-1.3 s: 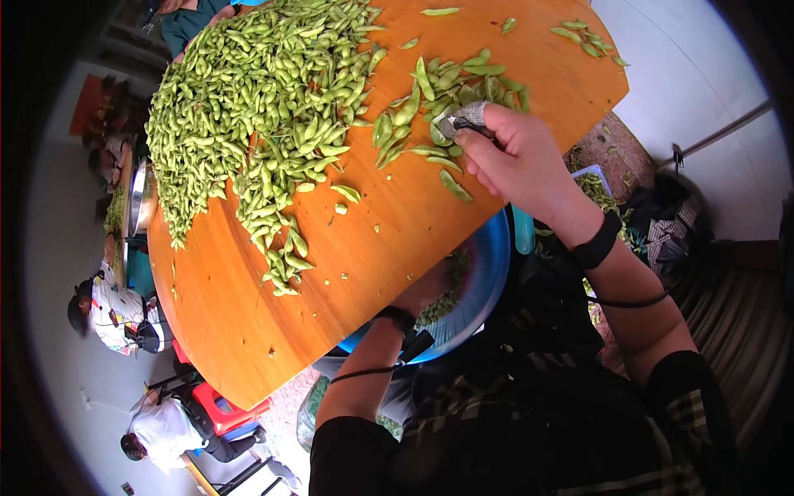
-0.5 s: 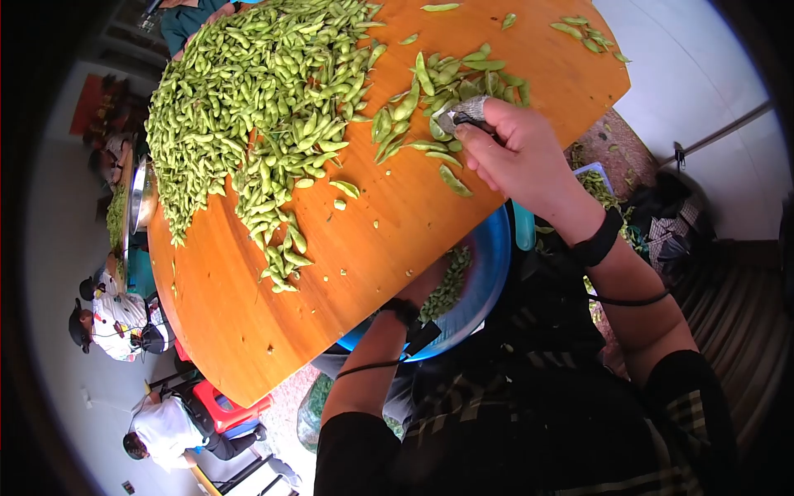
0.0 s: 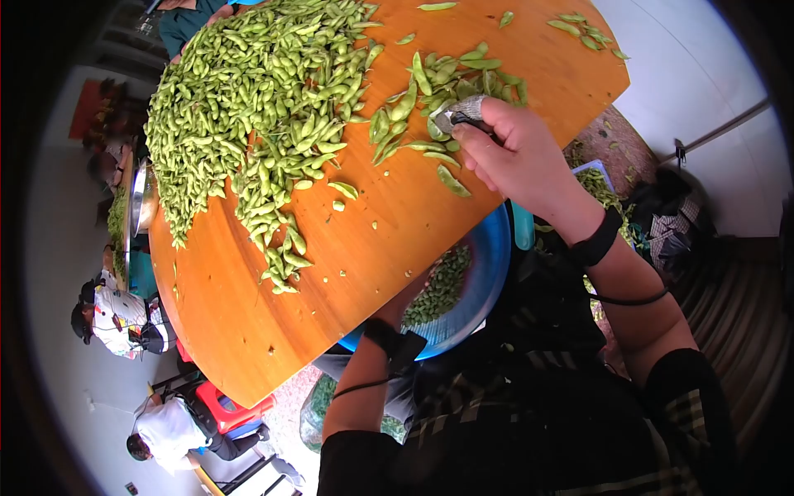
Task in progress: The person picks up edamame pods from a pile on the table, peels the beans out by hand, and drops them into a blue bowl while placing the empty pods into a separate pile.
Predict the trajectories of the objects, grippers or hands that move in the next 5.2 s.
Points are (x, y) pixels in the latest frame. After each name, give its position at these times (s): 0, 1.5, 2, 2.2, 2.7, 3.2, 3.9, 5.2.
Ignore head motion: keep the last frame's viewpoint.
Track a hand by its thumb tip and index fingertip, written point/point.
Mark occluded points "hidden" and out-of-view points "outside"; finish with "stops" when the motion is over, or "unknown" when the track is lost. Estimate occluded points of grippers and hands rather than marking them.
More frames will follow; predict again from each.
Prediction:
small metal peeling blade with teal handle: (458, 118) (458, 119) (458, 120) (457, 119) (459, 126) (416, 255) (362, 164) (345, 172)
green edamame pod: hidden hidden hidden hidden (390, 339) (388, 278) (324, 178) (325, 174)
left hand: (431, 260)/(430, 256) (445, 307)/(442, 305) (459, 299)/(456, 296) (441, 296)/(440, 291) (396, 343)/(398, 340) (405, 281)/(413, 274) (320, 181)/(333, 169) (333, 189)/(319, 166)
right hand: (458, 135)/(470, 146) (460, 136)/(469, 147) (460, 132)/(460, 140) (461, 136)/(467, 146) (461, 140)/(468, 149) (403, 287)/(411, 266) (368, 179)/(361, 181) (348, 186)/(344, 192)

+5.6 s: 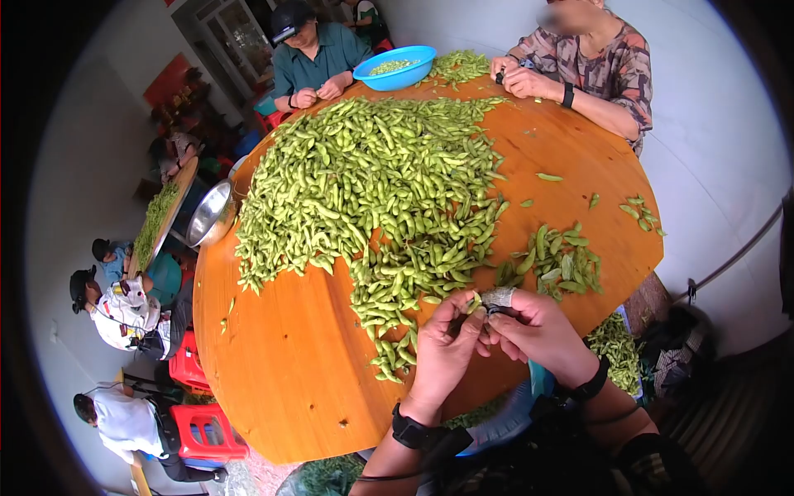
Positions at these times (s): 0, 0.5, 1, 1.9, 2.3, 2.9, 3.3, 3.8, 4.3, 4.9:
small metal peeling blade with teal handle: (496, 308) (514, 299) (531, 285) (547, 278) (494, 341) (498, 357) (492, 368) (496, 363) stops
green edamame pod: (474, 304) (494, 295) (509, 295) hidden hidden hidden hidden hidden hidden hidden
green edamame pod: hidden hidden hidden hidden (459, 345) (465, 356) (469, 360) (475, 365) (475, 368) (480, 361)
left hand: (476, 309)/(477, 290) (465, 324)/(470, 295) (481, 335)/(478, 291) (419, 340)/(408, 337) (458, 352)/(460, 345) (466, 361)/(464, 342) (472, 372)/(475, 340) (479, 375)/(477, 349) (471, 368)/(469, 359) (475, 365)/(470, 353)
right hand: (494, 320)/(483, 318) (509, 315)/(500, 297) (519, 300)/(521, 301) (552, 294)/(547, 282) (494, 359)/(494, 359) (503, 375)/(499, 376) (496, 380)/(507, 385) (496, 374)/(487, 377) (496, 377)/(486, 369) (485, 372)/(499, 369)

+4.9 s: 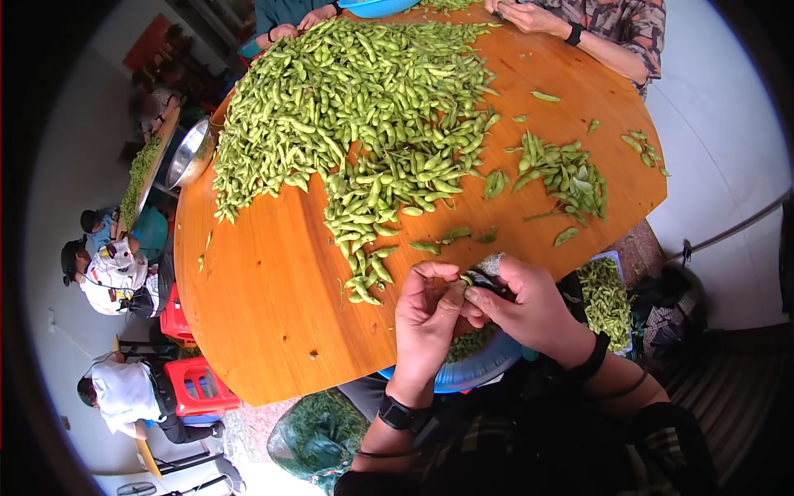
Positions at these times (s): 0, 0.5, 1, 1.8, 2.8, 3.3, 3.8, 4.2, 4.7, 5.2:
small metal peeling blade with teal handle: (483, 280) (495, 276) (527, 217) (447, 236) (462, 303) (475, 262) (473, 271) (482, 264) (475, 272) (482, 271)
green edamame pod: (465, 279) (479, 276) (512, 227) hidden hidden hidden hidden hidden hidden hidden
left hand: (459, 283)/(454, 269) (472, 287)/(470, 277) (450, 335)/(451, 324) (436, 285)/(435, 270) (383, 240)/(382, 227) (447, 274)/(452, 243) (439, 282)/(452, 248) (461, 279)/(462, 233) (455, 276)/(464, 258) (440, 269)/(453, 260)
right hand: (471, 293)/(487, 290) (482, 289)/(503, 286) (521, 234)/(528, 220) (460, 246)/(459, 239) (465, 322)/(469, 312) (479, 273)/(469, 283) (475, 282)/(467, 290) (484, 273)/(478, 281) (474, 287)/(468, 290) (480, 285)/(469, 275)

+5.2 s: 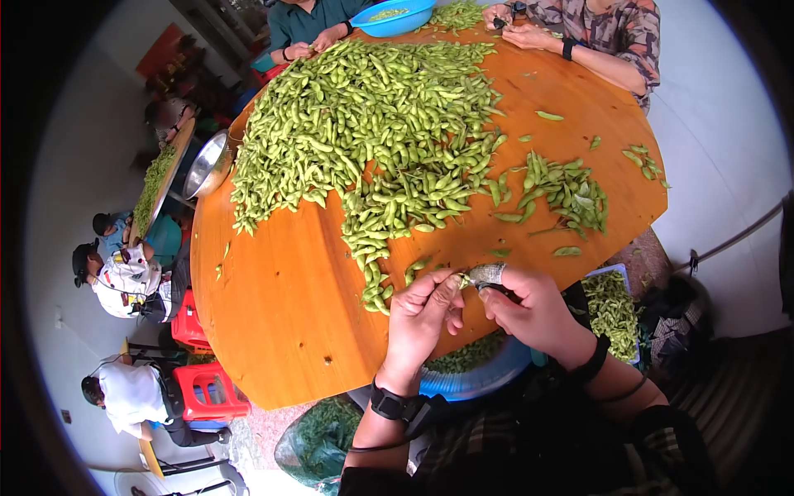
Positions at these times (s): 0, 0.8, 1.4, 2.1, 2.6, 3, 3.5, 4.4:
small metal peeling blade with teal handle: (488, 283) (535, 251) (487, 273) (492, 266) (486, 285) (489, 279) (505, 268) (546, 219)
green edamame pod: hidden hidden (469, 271) (470, 274) (464, 285) (465, 274) (480, 268) (536, 229)
left hand: (449, 281)/(461, 273) (411, 286)/(404, 286) (459, 281)/(457, 253) (457, 277)/(467, 257) (454, 288)/(462, 274) (457, 278)/(466, 274) (450, 283)/(467, 269) (466, 373)/(476, 366)
right hand: (486, 296)/(476, 286) (534, 264)/(527, 253) (491, 284)/(487, 298) (495, 279)/(486, 288) (490, 298)/(480, 290) (487, 292)/(476, 280) (500, 284)/(485, 268) (542, 233)/(533, 225)

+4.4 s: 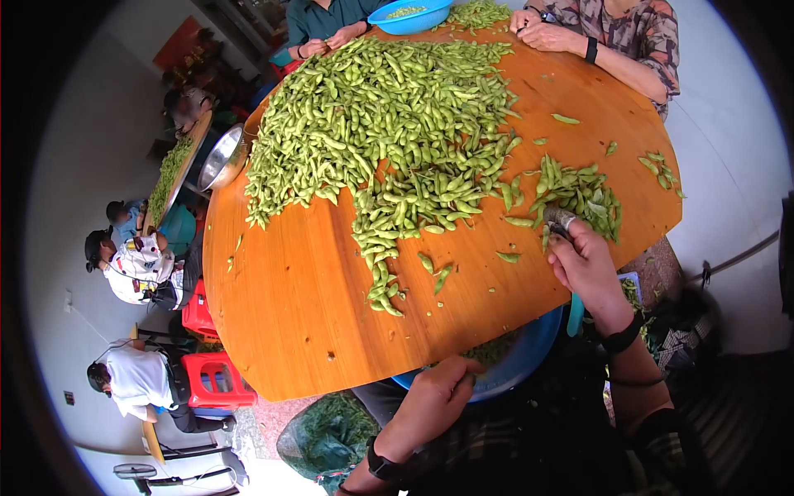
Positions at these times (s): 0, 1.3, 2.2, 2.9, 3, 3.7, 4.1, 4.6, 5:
small metal peeling blade with teal handle: (557, 226) (543, 247) (490, 283) (487, 277) (487, 279) (487, 284) (486, 288) (486, 281) (507, 280)
left hand: (468, 377)/(478, 371) (423, 266)/(429, 250) (472, 290)/(469, 268) (458, 280)/(469, 267) (465, 282)/(472, 270) (464, 291)/(467, 269) (467, 292)/(467, 271) (481, 311)/(466, 249) (481, 301)/(470, 258)
right hand: (552, 240)/(544, 231) (545, 258)/(531, 250) (493, 296)/(496, 306) (492, 287)/(482, 294) (490, 292)/(481, 296) (484, 297)/(476, 293) (481, 300)/(475, 296) (475, 295)/(489, 282) (495, 291)/(511, 291)

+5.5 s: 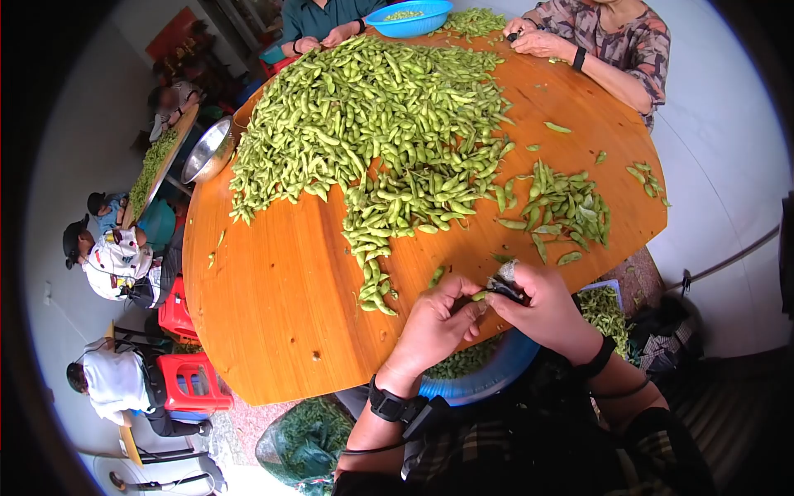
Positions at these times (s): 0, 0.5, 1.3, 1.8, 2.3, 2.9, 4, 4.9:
small metal peeling blade with teal handle: (504, 288) (507, 287) (502, 294) (578, 224) (496, 241) (475, 282) (485, 280) (492, 261)
green edamame pod: hidden hidden hidden hidden (382, 295) (448, 278) (461, 287) (454, 268)
left hand: (482, 302)/(480, 299) (479, 285)/(475, 287) (476, 296)/(481, 297) (492, 373)/(496, 363) (384, 306)/(373, 295) (452, 294)/(449, 271) (448, 285)/(459, 271) (417, 274)/(424, 261)
right hand: (491, 300)/(503, 299) (490, 292)/(503, 296) (486, 301)/(499, 302) (569, 235)/(572, 229) (507, 266)/(508, 257) (477, 296)/(471, 299) (484, 295)/(476, 298) (484, 274)/(475, 261)

